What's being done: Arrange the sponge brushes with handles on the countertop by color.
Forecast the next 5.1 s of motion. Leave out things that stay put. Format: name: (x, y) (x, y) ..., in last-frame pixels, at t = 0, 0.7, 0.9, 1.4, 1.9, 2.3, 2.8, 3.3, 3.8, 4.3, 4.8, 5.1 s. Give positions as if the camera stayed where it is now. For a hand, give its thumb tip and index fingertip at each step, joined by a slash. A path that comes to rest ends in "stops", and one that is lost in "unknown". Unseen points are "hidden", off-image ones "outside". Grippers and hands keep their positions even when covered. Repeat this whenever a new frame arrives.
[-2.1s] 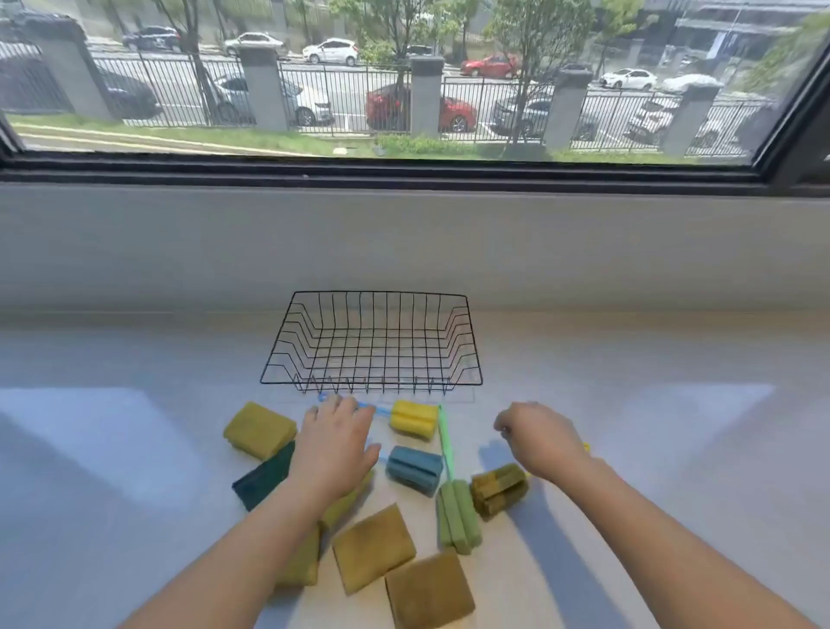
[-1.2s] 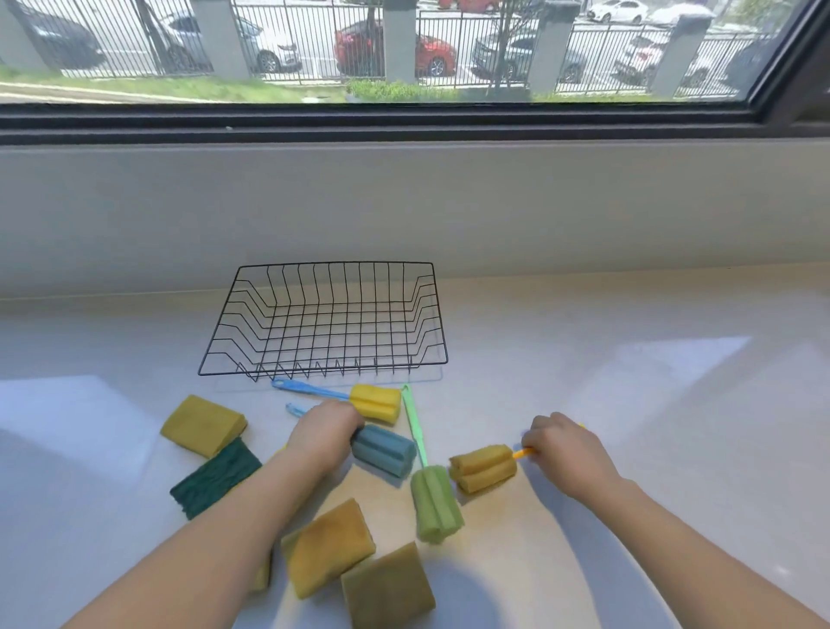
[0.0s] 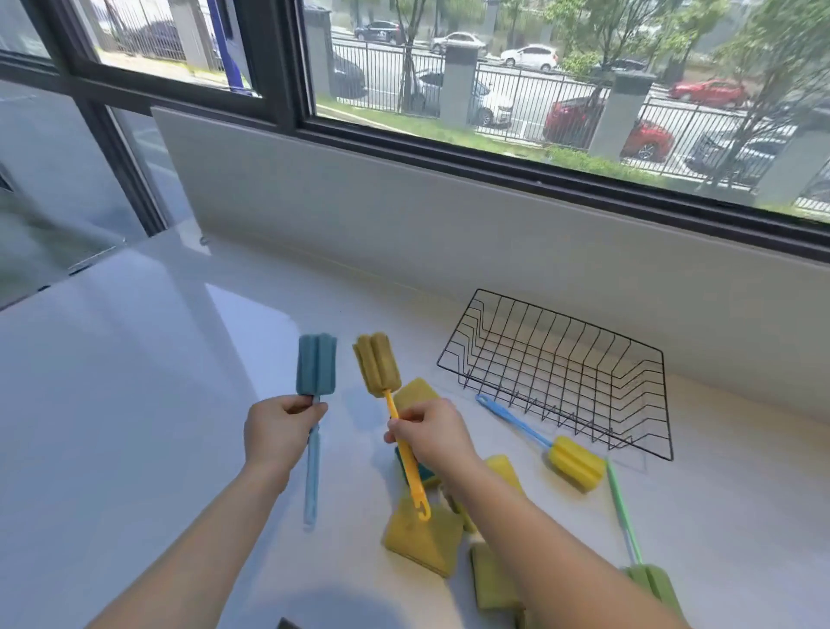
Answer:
blue-headed sponge brush: (316, 366) (283, 417) stops
brown sponge brush with orange handle: (377, 363) (319, 414) stops
yellow sponge brush with blue handle: (576, 463) (576, 463) (576, 463) (576, 463) (576, 463) (576, 463) (578, 464) (589, 382) (435, 338) (252, 390) (230, 426) (239, 424)
green sponge brush: (656, 587) (656, 587) (656, 587) (656, 587) (656, 587) (656, 587) (648, 601) (645, 465) (565, 369) (371, 383) (348, 414) (348, 414)
left hand: (324, 405)/(322, 407) (289, 446)/(282, 458) (288, 452)/(277, 457) (315, 453)/(314, 436) (492, 434)/(491, 419) (510, 428)/(523, 426) (532, 439)/(529, 442) (552, 401)/(553, 408) (435, 383)/(433, 379) (259, 441)/(261, 450) (232, 474)/(234, 482) (239, 470)/(240, 480)
right hand: (395, 423)/(391, 439) (310, 468)/(324, 475) (307, 469)/(323, 466) (374, 455)/(376, 448) (595, 494)/(584, 493) (657, 524)/(614, 513) (683, 571)/(685, 563) (691, 522)/(685, 523) (575, 449)/(590, 469) (387, 452)/(411, 468) (349, 470)/(365, 470) (348, 475)/(361, 472)

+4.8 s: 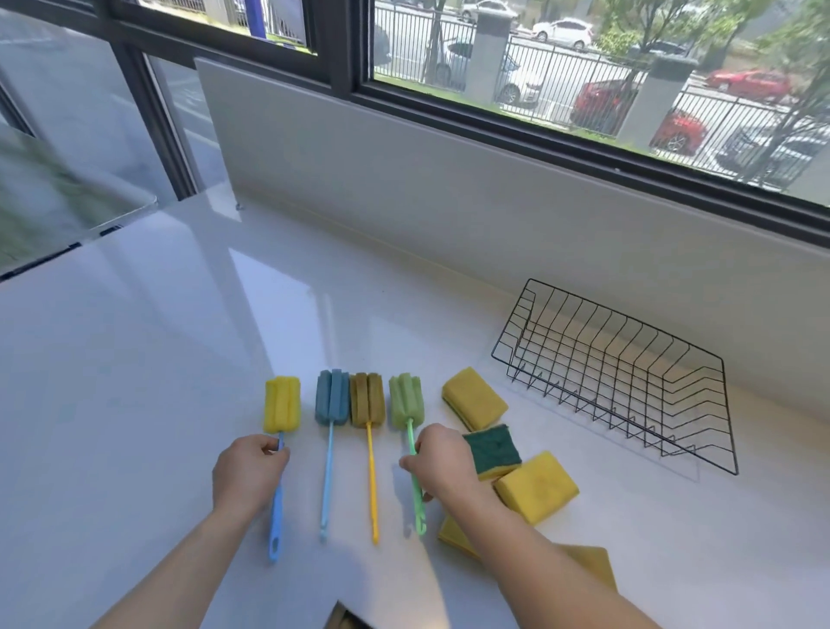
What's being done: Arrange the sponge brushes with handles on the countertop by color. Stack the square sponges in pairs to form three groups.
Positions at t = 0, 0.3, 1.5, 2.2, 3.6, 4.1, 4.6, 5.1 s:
ochre square sponge with green pad: (590, 564) (590, 564) (582, 583) (661, 576) (632, 623) (664, 588) (687, 578) (687, 578)
brownish square sponge with green pad: hidden hidden outside outside (652, 577) (686, 545) (702, 537) (702, 537)
dull yellow square sponge with green pad: (458, 536) (458, 536) (458, 536) (458, 536) (458, 536) (458, 536) (458, 536) (481, 530)
left hand: (284, 452)/(286, 460) (290, 447)/(292, 458) (548, 582)/(561, 548) (647, 570)/(656, 562) (654, 569)/(645, 546) (683, 542)/(689, 528) (651, 532)/(647, 498) (496, 575)/(501, 511)
right hand: (405, 458)/(424, 460) (400, 462)/(419, 461) outside/(623, 611) outside (669, 592)/(666, 586) (700, 557)/(688, 550) (726, 547)/(746, 537) (571, 529)/(552, 473)

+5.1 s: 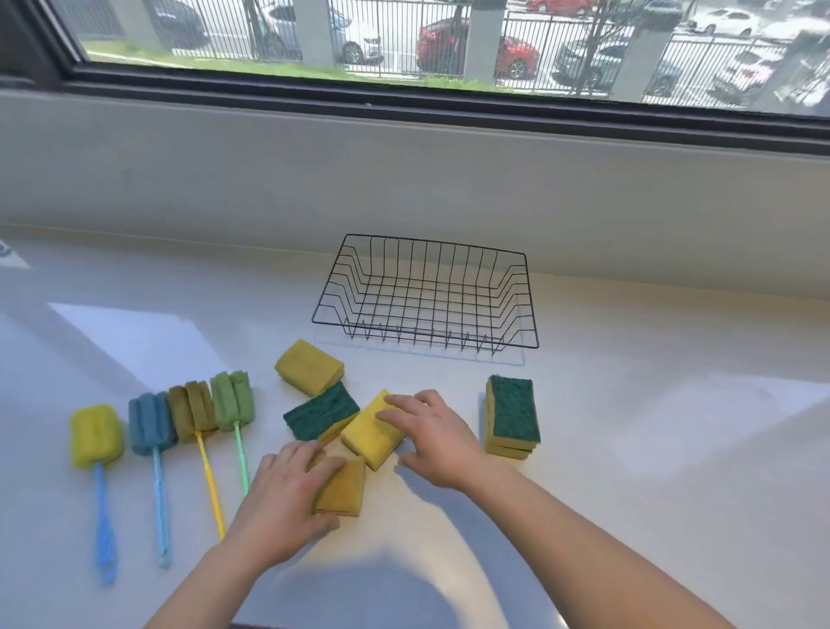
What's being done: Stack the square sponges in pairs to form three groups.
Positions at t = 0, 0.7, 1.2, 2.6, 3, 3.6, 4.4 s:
dull yellow square sponge with green pad: (338, 486) (328, 470) (340, 482) (358, 519) (415, 462) (463, 439) (418, 437)
bright yellow square sponge with green pad: (372, 431) (400, 446) (411, 465) (365, 467) (418, 415) (460, 403) (462, 403)
left hand: (340, 522)/(343, 462) (319, 468)/(332, 465) (337, 468)/(311, 448) (359, 468)/(365, 456) (417, 424)/(418, 411) (455, 403)/(456, 394) (375, 401)/(371, 375)
right hand: (403, 451)/(379, 409) (416, 474)/(423, 444) (432, 473)/(412, 459) (376, 462)/(380, 452) (427, 421)/(425, 409) (514, 421)/(530, 404) (489, 388)/(497, 358)

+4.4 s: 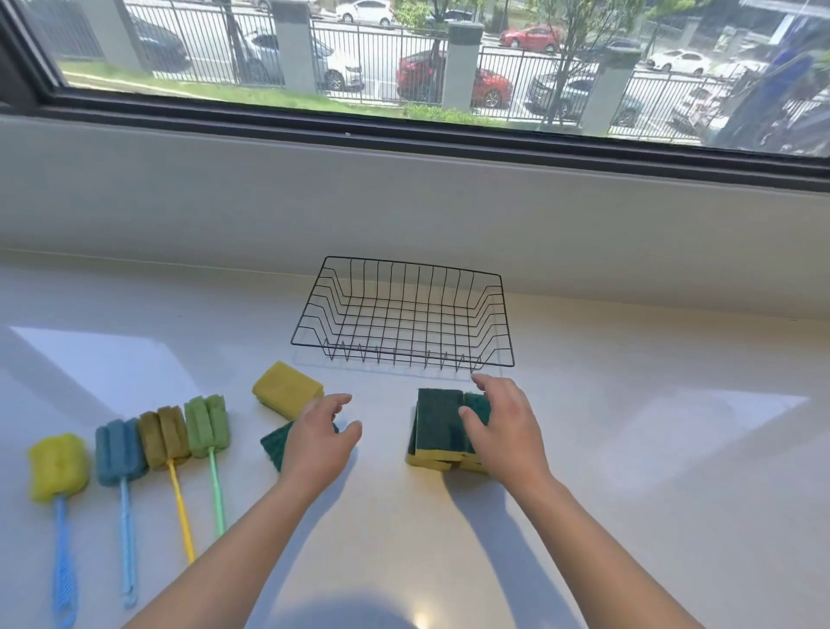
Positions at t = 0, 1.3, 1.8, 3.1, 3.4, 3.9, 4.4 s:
yellow square sponge with textured green pad: (276, 445) (266, 470) (294, 452) (279, 525) (290, 522) (356, 459) (389, 443)
mustard square sponge with green pad: (287, 389) (320, 389) (351, 409) (294, 469) (296, 475) (358, 420) (389, 409)
left hand: (354, 422)/(350, 396) (248, 479)/(244, 471) (292, 468)/(288, 431) (290, 463)/(284, 442) (292, 479)/(297, 461) (356, 420)/(348, 410) (388, 403)/(373, 395)
right hand: (466, 407)/(474, 376) (330, 396)/(334, 389) (362, 418)/(358, 411) (308, 476)/(316, 456) (311, 477)/(318, 464) (425, 424)/(428, 398) (424, 435)/(430, 407)

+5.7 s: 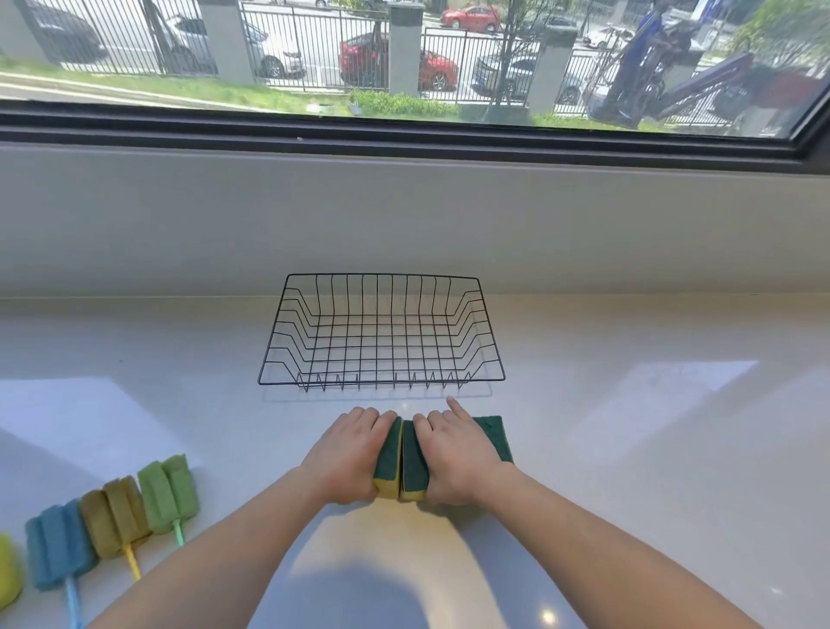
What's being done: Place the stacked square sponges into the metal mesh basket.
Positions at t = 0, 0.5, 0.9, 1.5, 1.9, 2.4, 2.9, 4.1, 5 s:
ochre square sponge with green pad: (481, 483) (481, 483) (481, 483) (481, 483) (481, 483) (481, 483) (481, 483) (475, 494) (442, 382)
brownish square sponge with green pad: (494, 436) (494, 436) (494, 436) (494, 436) (494, 436) (494, 436) (494, 436) (479, 454) (446, 338)
dull yellow square sponge with green pad: (412, 497) (408, 476) (392, 413) (380, 340) (364, 333) (358, 333) (373, 343) stops
bright yellow square sponge with green pad: (416, 459) (412, 433) (398, 372) (381, 311) (365, 306) (359, 304) (374, 309) stops
yellow square sponge with textured green pad: (386, 492) (369, 463) (345, 403) (345, 341) (347, 339) (340, 337) (336, 344) stops
mustard square sponge with green pad: (388, 453) (361, 425) (337, 363) (339, 307) (344, 307) (336, 307) (326, 308) stops
left hand: (379, 484)/(393, 419) (361, 462)/(366, 388) (335, 403)/(334, 328) (345, 332)/(335, 281) (346, 326)/(338, 285) (333, 334)/(332, 277) (318, 339)/(299, 279) (466, 438)/(444, 431) (426, 331)/(420, 330)
right hand: (423, 493)/(427, 436) (416, 455)/(412, 400) (399, 403)/(399, 346) (385, 338)/(386, 296) (363, 332)/(370, 290) (364, 329)/(370, 286) (376, 318)/(391, 264) (481, 444)/(492, 443) (445, 340)/(461, 330)

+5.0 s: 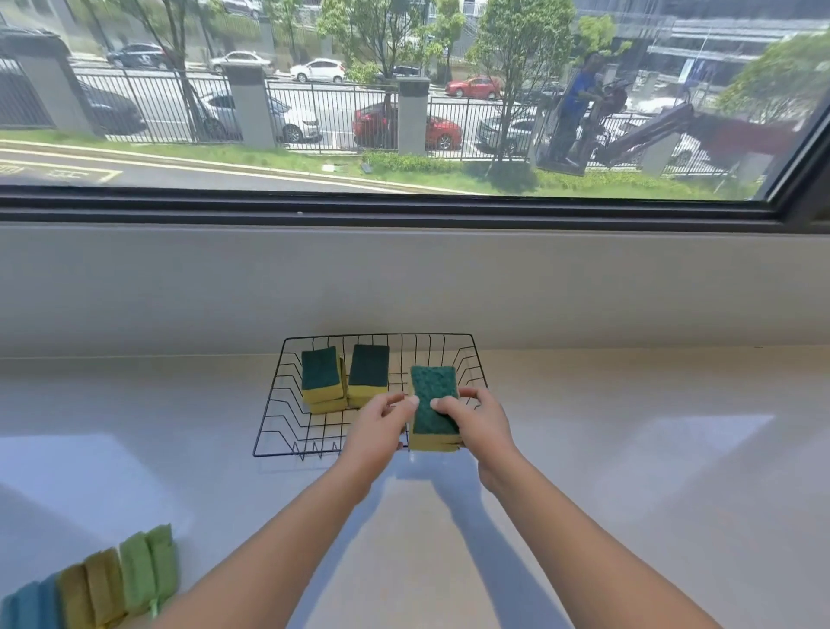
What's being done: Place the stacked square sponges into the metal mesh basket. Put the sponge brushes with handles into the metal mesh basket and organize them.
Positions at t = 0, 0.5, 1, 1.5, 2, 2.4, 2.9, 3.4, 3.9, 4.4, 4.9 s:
brown sponge brush with orange handle: (92, 591) (92, 591) (92, 591) (92, 591) (92, 591) (92, 591) (92, 591) (148, 538) (239, 433) (391, 388) (423, 416)
green sponge brush: (149, 567) (149, 567) (149, 567) (149, 567) (149, 567) (149, 567) (149, 567) (204, 514) (294, 425) (451, 370) (497, 369)
ochre square sponge with green pad: (434, 445) (419, 401) (404, 397) stops
brownish square sponge with green pad: (434, 402) (420, 367) stops
left hand: (414, 396)/(410, 393) (364, 374)/(351, 351) (361, 381)/(350, 358) (342, 400)/(335, 375) (269, 467)/(259, 432) (119, 606)/(114, 605) outside outside/(127, 616) (194, 523)/(206, 499) (325, 413)/(345, 406) (361, 418)/(378, 417)
right hand: (433, 405)/(451, 393) (419, 358)/(438, 361) (412, 361)/(440, 358) (411, 385)/(424, 363) (339, 424)/(345, 395) (208, 536)/(215, 523) outside (212, 603)/(212, 608) (292, 506)/(304, 514) (439, 435)/(439, 437) (483, 424)/(485, 427)

